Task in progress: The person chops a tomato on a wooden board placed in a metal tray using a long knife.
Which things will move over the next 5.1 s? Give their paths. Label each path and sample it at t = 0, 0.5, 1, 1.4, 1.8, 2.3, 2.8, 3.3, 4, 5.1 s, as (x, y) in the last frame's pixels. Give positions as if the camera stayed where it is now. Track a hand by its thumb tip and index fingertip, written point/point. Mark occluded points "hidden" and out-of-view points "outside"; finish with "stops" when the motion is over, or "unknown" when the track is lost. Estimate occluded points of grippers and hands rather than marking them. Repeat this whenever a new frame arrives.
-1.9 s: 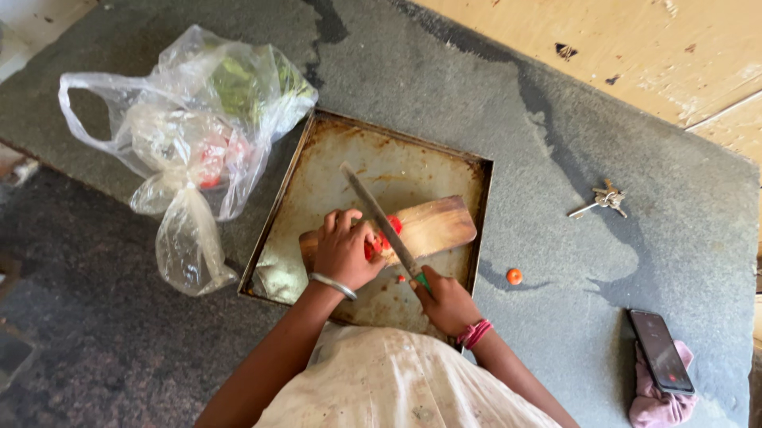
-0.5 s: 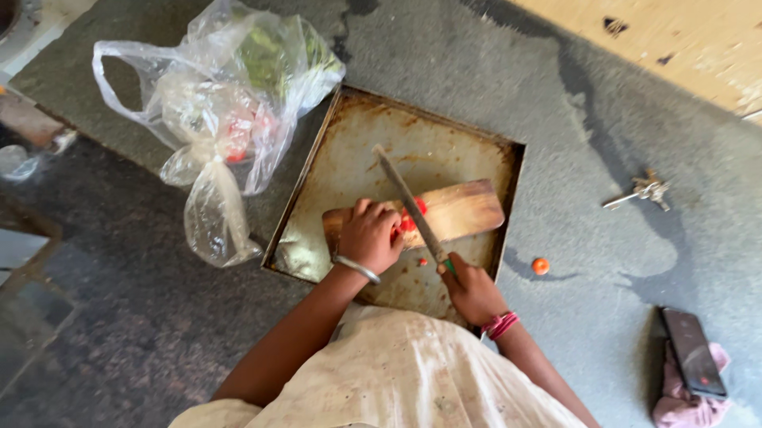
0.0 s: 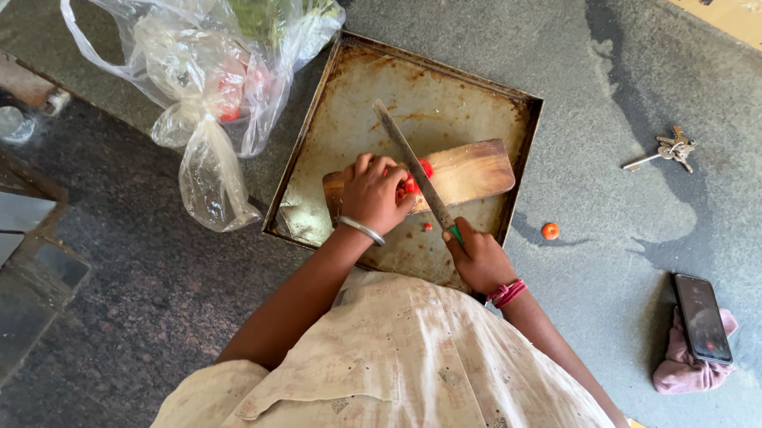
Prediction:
long knife with green handle: (418, 174) (405, 176) (415, 168) (401, 170) (400, 170) (397, 172) (398, 179) (404, 165) (411, 180) (437, 157)
chopped tomato pieces: (406, 188) (406, 188) (409, 185) (414, 187) (413, 186) (411, 186) (411, 187) (408, 194) (413, 187) (424, 184)
left hand: (410, 195)/(404, 182) (407, 191)/(405, 189) (406, 193)/(400, 191) (404, 193)/(401, 191) (401, 192)/(400, 193) (399, 192)/(398, 192) (397, 190)/(394, 191) (408, 191)/(403, 189) (396, 180)/(393, 183) (416, 187)/(410, 178)
right hand: (446, 237)/(454, 230) (439, 233)/(450, 226) (445, 231)/(454, 226) (435, 234)/(447, 229) (432, 234)/(442, 229) (430, 238)/(439, 231) (437, 241)/(445, 235) (439, 229)/(448, 226) (447, 247)/(455, 239) (462, 228)/(469, 228)

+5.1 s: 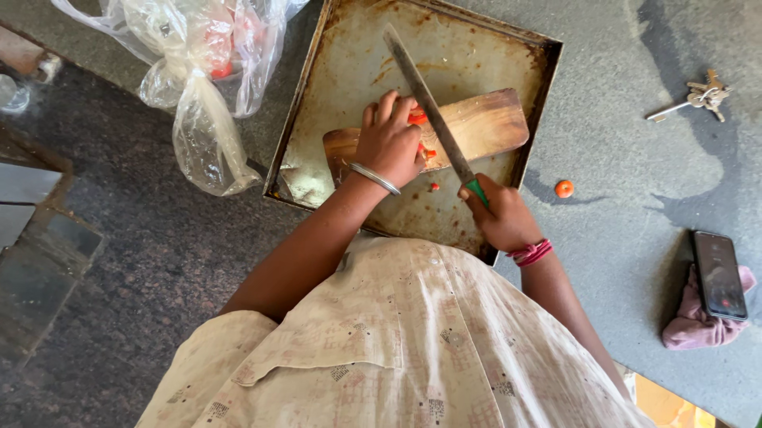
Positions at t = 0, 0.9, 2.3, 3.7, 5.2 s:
long knife with green handle: (437, 120) (400, 142) (395, 117) (386, 143) (396, 108)
chopped tomato pieces: (424, 150) (404, 140) (409, 135) (385, 111) (385, 111)
red tomato half: (417, 115) (417, 115) (417, 115) (340, 138) (386, 149)
left hand: (415, 154)/(409, 143) (380, 165)/(370, 159) (398, 155)/(391, 152) (358, 150)/(342, 139) (399, 162)/(393, 143)
right hand: (463, 195)/(472, 196) (438, 198)/(444, 196) (427, 192)/(438, 184) (433, 205)/(438, 195) (416, 172)/(429, 169)

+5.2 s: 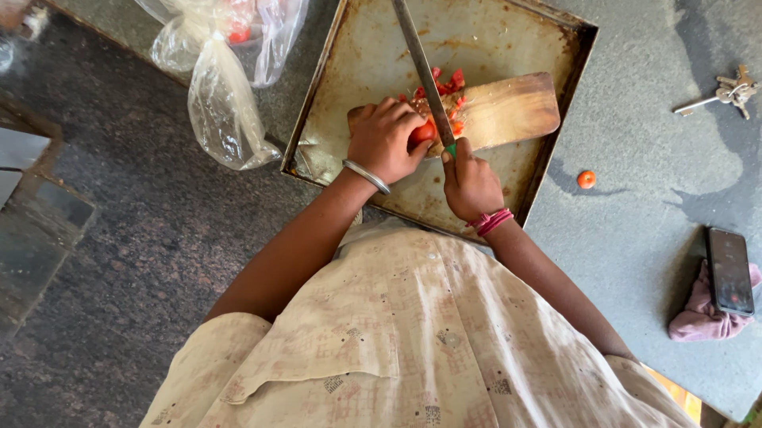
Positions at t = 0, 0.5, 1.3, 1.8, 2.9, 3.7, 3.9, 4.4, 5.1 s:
long knife with green handle: (429, 83) (429, 88) (434, 85) (425, 91) (420, 95) (407, 74) (410, 88) (415, 106) (395, 85)
right hand: (444, 155)/(458, 153) (448, 161)/(461, 161) (452, 160)/(465, 159) (449, 174)/(460, 169) (447, 177)/(458, 178) (430, 142)/(443, 137) (438, 165)/(450, 163) (448, 187)/(462, 178) (431, 164)/(445, 158)

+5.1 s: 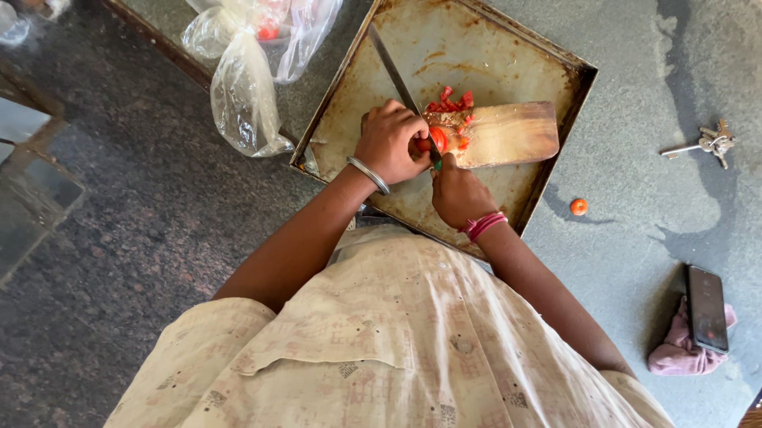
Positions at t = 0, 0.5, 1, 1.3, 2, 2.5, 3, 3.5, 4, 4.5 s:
long knife with green handle: (406, 97) (471, 90) (507, 87) (470, 84) (421, 112) (419, 92) (409, 91) (425, 141) (412, 128) (419, 95)
red tomato half: (433, 140) (425, 140) (404, 128) (389, 125) (411, 144) (417, 141) stops
left hand: (425, 152)/(419, 141) (420, 159)/(432, 119) (417, 166)/(415, 139) (407, 134)/(389, 92) (410, 155)/(410, 137) (414, 152)/(410, 143) (412, 148)/(411, 134) (411, 147)/(409, 137) (413, 147)/(405, 140) (408, 146)/(403, 134)
right hand: (435, 175)/(448, 170) (471, 173)/(479, 179) (489, 172)/(487, 179) (465, 165)/(465, 170) (432, 189)/(436, 190) (437, 170)/(445, 167) (429, 170)/(440, 167) (456, 213)/(470, 218) (438, 202)/(451, 202) (437, 172)/(450, 170)

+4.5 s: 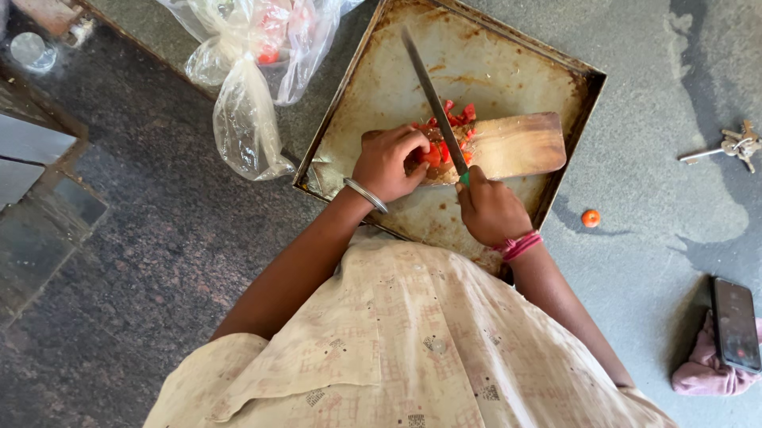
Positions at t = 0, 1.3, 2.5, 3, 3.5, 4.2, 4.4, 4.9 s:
long knife with green handle: (438, 111) (431, 117) (408, 116) (414, 115) (409, 120) (405, 117) (418, 132) (409, 131)
left hand: (429, 162)/(423, 151) (424, 161)/(418, 155) (426, 164)/(422, 158) (414, 164)/(412, 153) (422, 168)/(421, 159) (419, 171)/(416, 164) (419, 169)/(417, 154) (420, 166)/(411, 161)
right hand: (458, 187)/(471, 184) (459, 192)/(473, 184) (437, 193)/(451, 187) (441, 188)/(454, 181) (440, 192)/(454, 186) (434, 198)/(451, 191) (448, 197)/(456, 194) (442, 199)/(453, 194)

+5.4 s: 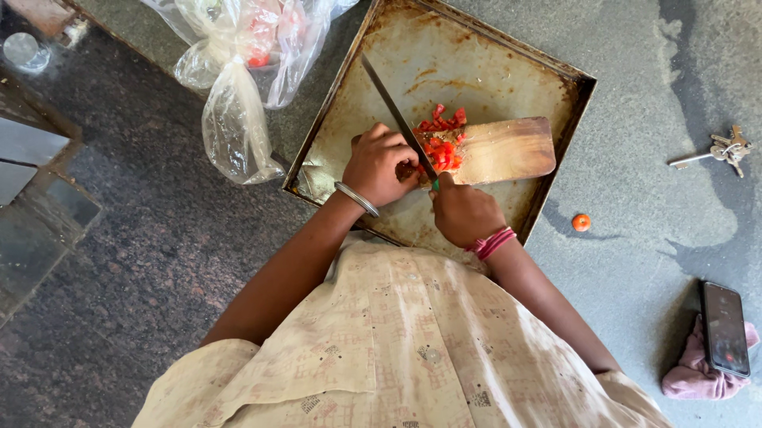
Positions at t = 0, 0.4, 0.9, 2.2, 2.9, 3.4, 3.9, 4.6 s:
long knife with green handle: (401, 122) (405, 126) (403, 123) (414, 124) (453, 121) (465, 109) (465, 112) (421, 132)
left hand: (417, 173)/(412, 166) (419, 175)/(416, 166) (419, 175)/(413, 170) (416, 172)/(408, 169) (428, 167)/(420, 145) (443, 172)/(447, 144) (439, 160)/(433, 154) (393, 174)/(387, 157)
right hand: (433, 197)/(447, 189) (435, 201)/(448, 195) (432, 193)/(444, 186) (437, 202)/(452, 196) (467, 197)/(478, 196) (472, 192)/(486, 194) (473, 193)/(486, 196) (443, 204)/(453, 204)

